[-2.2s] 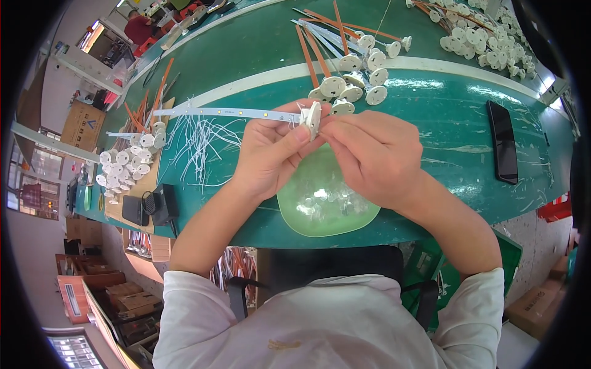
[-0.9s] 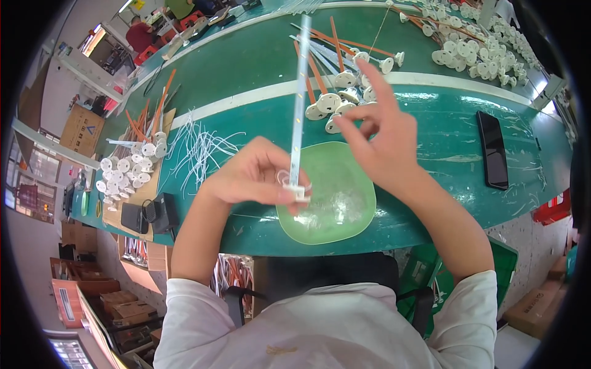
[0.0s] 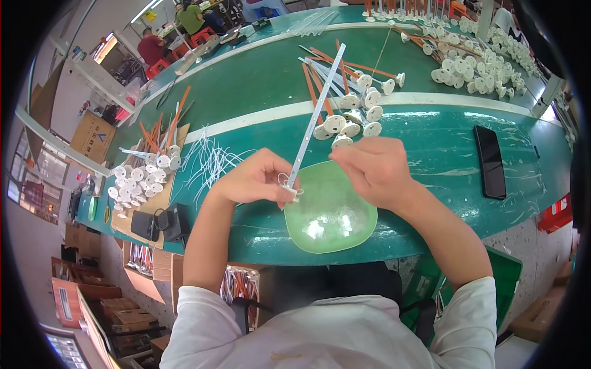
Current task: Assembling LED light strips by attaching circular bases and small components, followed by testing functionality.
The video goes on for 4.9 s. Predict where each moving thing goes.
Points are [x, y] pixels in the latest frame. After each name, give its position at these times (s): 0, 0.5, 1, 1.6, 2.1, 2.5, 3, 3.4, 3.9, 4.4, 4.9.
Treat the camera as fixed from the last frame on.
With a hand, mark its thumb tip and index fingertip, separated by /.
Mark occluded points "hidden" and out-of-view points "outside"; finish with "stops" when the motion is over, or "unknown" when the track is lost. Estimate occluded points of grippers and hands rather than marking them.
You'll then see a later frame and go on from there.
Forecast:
LED strip with round white base: [315, 118] [161, 135] hidden hidden hidden hidden hidden hidden hidden hidden hidden
LED strip with round white base: [323, 96] [323, 96] [323, 96] [323, 96] [316, 89] [301, 96] [313, 108] [313, 106] [289, 101] [250, 93] [321, 90]
left hand: [290, 200]/[297, 195] [172, 142]/[163, 143] [151, 141]/[140, 150] [304, 138]/[293, 135] [317, 161]/[325, 134] [329, 177]/[334, 152] [328, 181]/[332, 161] [321, 167]/[327, 150] [295, 140]/[302, 132] [245, 118]/[260, 116] [299, 163]/[315, 149]
right hand: [342, 160]/[339, 157] [339, 167]/[337, 164] [336, 160]/[339, 158] [345, 138]/[338, 118] [346, 157]/[345, 148] [340, 170]/[333, 158] [341, 174]/[334, 164] [341, 158]/[333, 148] [364, 133]/[362, 124] [360, 131]/[366, 107] [342, 166]/[333, 162]

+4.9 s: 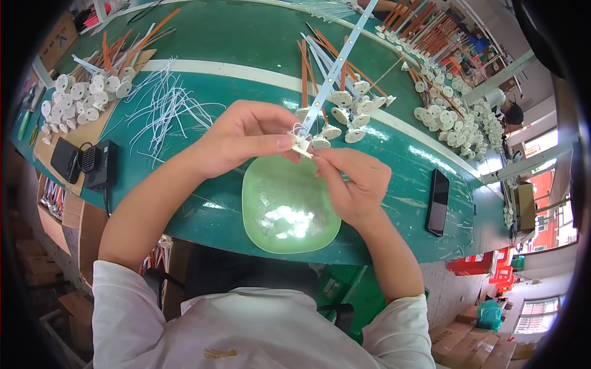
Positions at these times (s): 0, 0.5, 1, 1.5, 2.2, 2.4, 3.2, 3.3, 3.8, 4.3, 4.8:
LED strip with round white base: [332, 76] [286, 38] [291, 52] [281, 62] [288, 72] [289, 71] [295, 68] [293, 72] [294, 75] [278, 69] [284, 72]
small clear plastic tab: hidden hidden hidden hidden hidden hidden hidden hidden [290, 184] [287, 173] [292, 164]
left hand: [289, 142]/[307, 132] [277, 104]/[285, 100] [279, 103]/[283, 100] [268, 98]/[275, 97] [279, 105]/[282, 102] [279, 103]/[282, 101] [295, 121]/[292, 115] [296, 122]/[292, 115] [293, 128]/[297, 119] [288, 128]/[298, 111] [293, 136]/[295, 121]
right hand: [322, 159]/[318, 152] [398, 128]/[393, 120] [468, 310]/[461, 309] [389, 317]/[397, 303] [391, 277]/[390, 271] [395, 282]/[393, 277] [314, 226]/[312, 215] [297, 226]/[292, 218] [297, 189]/[301, 187] [295, 177]/[301, 175] [306, 164]/[313, 152]

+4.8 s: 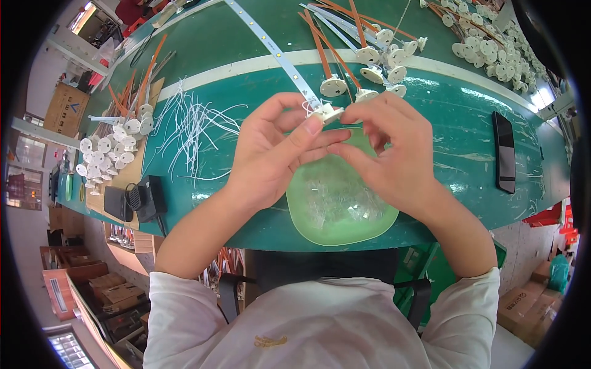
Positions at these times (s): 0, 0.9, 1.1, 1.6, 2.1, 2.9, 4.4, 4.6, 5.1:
LED strip with round white base: [277, 54] [254, 50] [255, 51] [262, 87] [256, 111] [246, 97] [293, 38] [146, 18] hidden
small clear plastic tab: [330, 148] [325, 142] [328, 137] [337, 137] [337, 152] hidden hidden hidden hidden
left hand: [316, 119]/[316, 100] [293, 100]/[295, 87] [291, 101]/[294, 86] [312, 142]/[322, 89] [317, 168]/[317, 111] [322, 182]/[314, 128] [260, 70]/[265, 50] [144, 69]/[142, 54] [145, 118]/[144, 98]
right hand: [346, 143]/[349, 128] [343, 152]/[340, 146] [345, 149]/[342, 142] [355, 139]/[358, 135] [358, 155]/[356, 149] [352, 170]/[348, 154] [352, 132]/[354, 122] [345, 140]/[346, 133] [333, 157]/[334, 152]

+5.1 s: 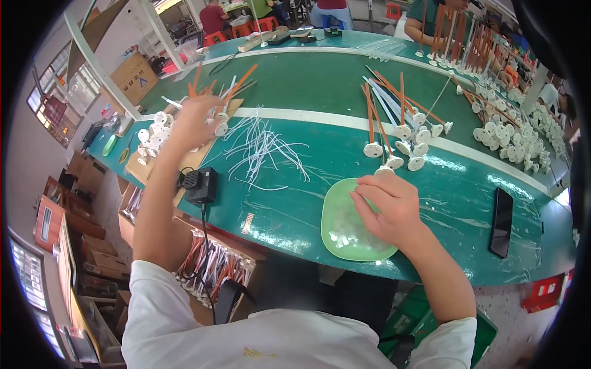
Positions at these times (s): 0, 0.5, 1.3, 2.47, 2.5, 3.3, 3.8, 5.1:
LED strip with round white base: [370, 119] [364, 119] [371, 126] [381, 127] [385, 126] [359, 136] [351, 131] [339, 132]
left hand: [225, 122]/[230, 107] [370, 156]/[372, 146] [366, 188]/[373, 171] [349, 175]/[381, 149] [352, 179]/[385, 155] [364, 177]/[384, 155] [361, 170]/[375, 156] [360, 174]/[362, 145]
right hand: [362, 196]/[364, 191] [376, 182]/[379, 179] [379, 186]/[383, 173] [384, 176]/[390, 170] [379, 178]/[385, 171] [377, 178]/[377, 164] [360, 213]/[355, 204] [373, 175]/[373, 171]

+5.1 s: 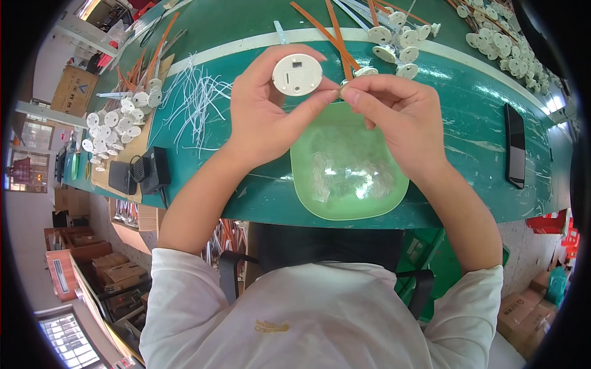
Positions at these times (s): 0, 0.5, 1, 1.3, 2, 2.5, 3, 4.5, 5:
LED strip with round white base: [286, 48] [285, 42] [280, 55] [263, 60] [203, 16] [110, 92] hidden hidden hidden
LED strip with round white base: [330, 38] [330, 38] [330, 38] [330, 38] [330, 38] [330, 38] [330, 38] [300, 47] [315, 45]
left hand: [331, 98]/[323, 57] [331, 96]/[322, 54] [334, 94]/[343, 41] [336, 102]/[352, 56] [304, 58]/[316, 28] [123, 91]/[126, 79] [327, 75]/[326, 63] [336, 139]/[331, 69] [338, 106]/[344, 73]
right hand: [350, 96]/[349, 90] [356, 102]/[354, 93] [362, 93]/[364, 84] [360, 99]/[360, 91] [360, 96]/[359, 78] [354, 109]/[352, 92] [394, 79]/[383, 58] [355, 119]/[350, 99] [361, 103]/[357, 88]

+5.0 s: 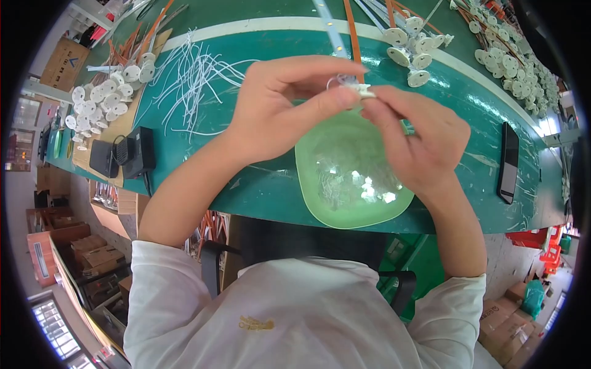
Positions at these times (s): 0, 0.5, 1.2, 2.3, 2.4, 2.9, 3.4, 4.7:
LED strip with round white base: [333, 35] [312, 48] [334, 54] [276, 22] [274, 21] [279, 24] [267, 46] [208, 93]
left hand: [351, 104]/[360, 70] [356, 113]/[371, 66] [377, 139]/[393, 85] [342, 94]/[330, 35] [339, 93]/[327, 35] [338, 96]/[327, 40] [330, 94]/[351, 36] [327, 135]/[349, 80]
right hand: [373, 103]/[373, 88] [471, 70]/[426, 56] [514, 123]/[437, 55] [362, 100]/[357, 89] [361, 101]/[358, 89] [362, 105]/[361, 96] [374, 103]/[379, 96] [357, 129]/[354, 126]

